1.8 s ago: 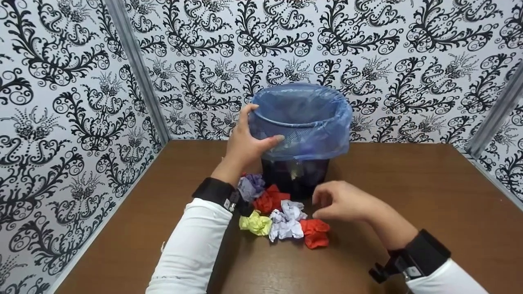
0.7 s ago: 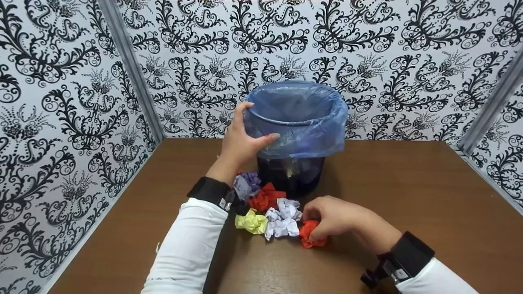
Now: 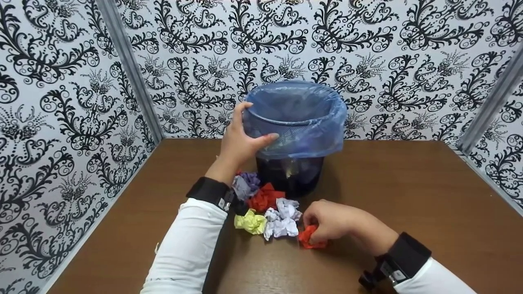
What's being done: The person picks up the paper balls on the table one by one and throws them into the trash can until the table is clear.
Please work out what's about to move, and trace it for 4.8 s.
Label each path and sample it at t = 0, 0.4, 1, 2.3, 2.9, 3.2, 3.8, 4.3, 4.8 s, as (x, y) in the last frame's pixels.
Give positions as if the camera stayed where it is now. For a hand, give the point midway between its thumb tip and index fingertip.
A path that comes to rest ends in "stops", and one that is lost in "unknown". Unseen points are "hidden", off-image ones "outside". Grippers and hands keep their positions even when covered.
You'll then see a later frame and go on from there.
red crumpled paper ball: (311, 237) (315, 238) (316, 239) (316, 224) (321, 210) (323, 201) (317, 141) (303, 63) (289, 59)
right hand: (315, 240) (320, 240) (321, 241) (325, 228) (323, 212) (322, 206) (316, 150) (301, 71) (293, 64)

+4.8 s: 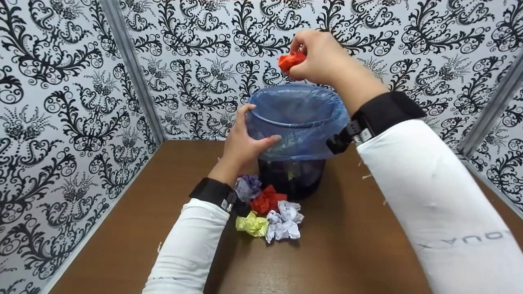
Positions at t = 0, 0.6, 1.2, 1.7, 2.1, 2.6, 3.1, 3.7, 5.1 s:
red crumpled paper ball: (292, 62) (285, 119) hidden hidden hidden hidden hidden hidden hidden
right hand: (296, 67) (289, 76) (279, 111) (286, 190) (290, 208) (290, 216) (291, 219) (290, 219) (295, 214)

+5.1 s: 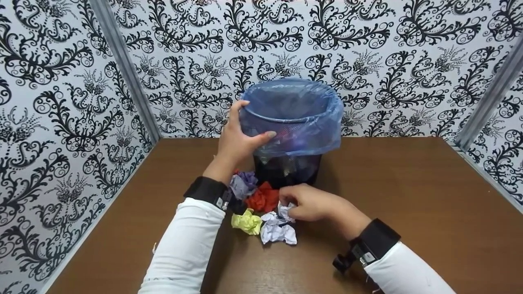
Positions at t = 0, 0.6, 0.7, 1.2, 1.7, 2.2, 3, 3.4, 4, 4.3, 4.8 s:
white crumpled paper ball: (286, 212) (292, 203) (292, 202) (294, 194) (288, 175) (294, 79) (295, 66) (299, 69) (297, 116) stops
right hand: (291, 211) (298, 203) (298, 201) (300, 194) (298, 174) (304, 81) (300, 67) (303, 71) (302, 76) (294, 93) (281, 178)

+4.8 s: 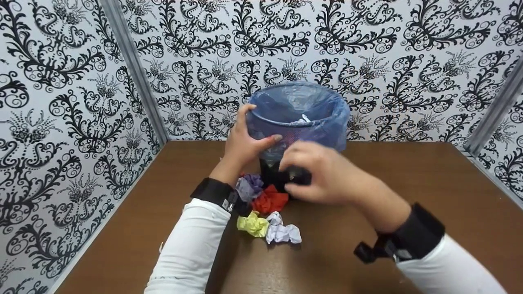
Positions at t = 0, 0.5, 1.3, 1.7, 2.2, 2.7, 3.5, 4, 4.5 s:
white crumpled paper ball: (283, 231) (283, 231) (278, 230) (279, 233) (280, 235) (283, 236) (286, 238) (286, 232) (288, 218)
right hand: (287, 181) (281, 221) (282, 233) (285, 236) (288, 235) (291, 237) (290, 242) (293, 236) (293, 222)

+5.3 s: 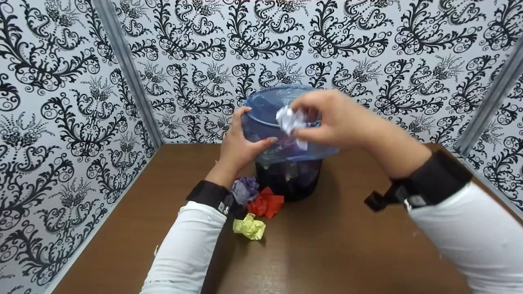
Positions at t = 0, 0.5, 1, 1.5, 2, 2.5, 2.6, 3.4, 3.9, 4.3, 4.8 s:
white crumpled paper ball: (292, 123) (310, 79) (312, 80) (313, 116) stops
yellow crumpled paper ball: (249, 227) (249, 227) (249, 227) (249, 227) (249, 227) (249, 227) (249, 227) (248, 231) (246, 232) (244, 232) (241, 234)
right hand: (293, 126) (313, 82) (315, 83) (312, 91) (282, 128) (262, 207) (259, 217) (256, 240) (259, 243) stops

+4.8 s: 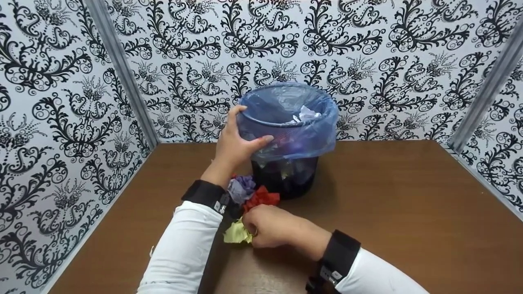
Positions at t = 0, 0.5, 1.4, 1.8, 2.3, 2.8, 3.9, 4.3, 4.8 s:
yellow crumpled paper ball: (238, 233) (253, 215) (279, 100) (281, 70) (278, 119) stops
red crumpled paper ball: (261, 197) (261, 197) (261, 197) (261, 197) (261, 197) (261, 197) (261, 197) (251, 205) (252, 214)
right hand: (258, 238) (267, 220) (296, 107) (294, 76) (291, 87) (286, 100) (260, 201) (255, 208) (263, 218)

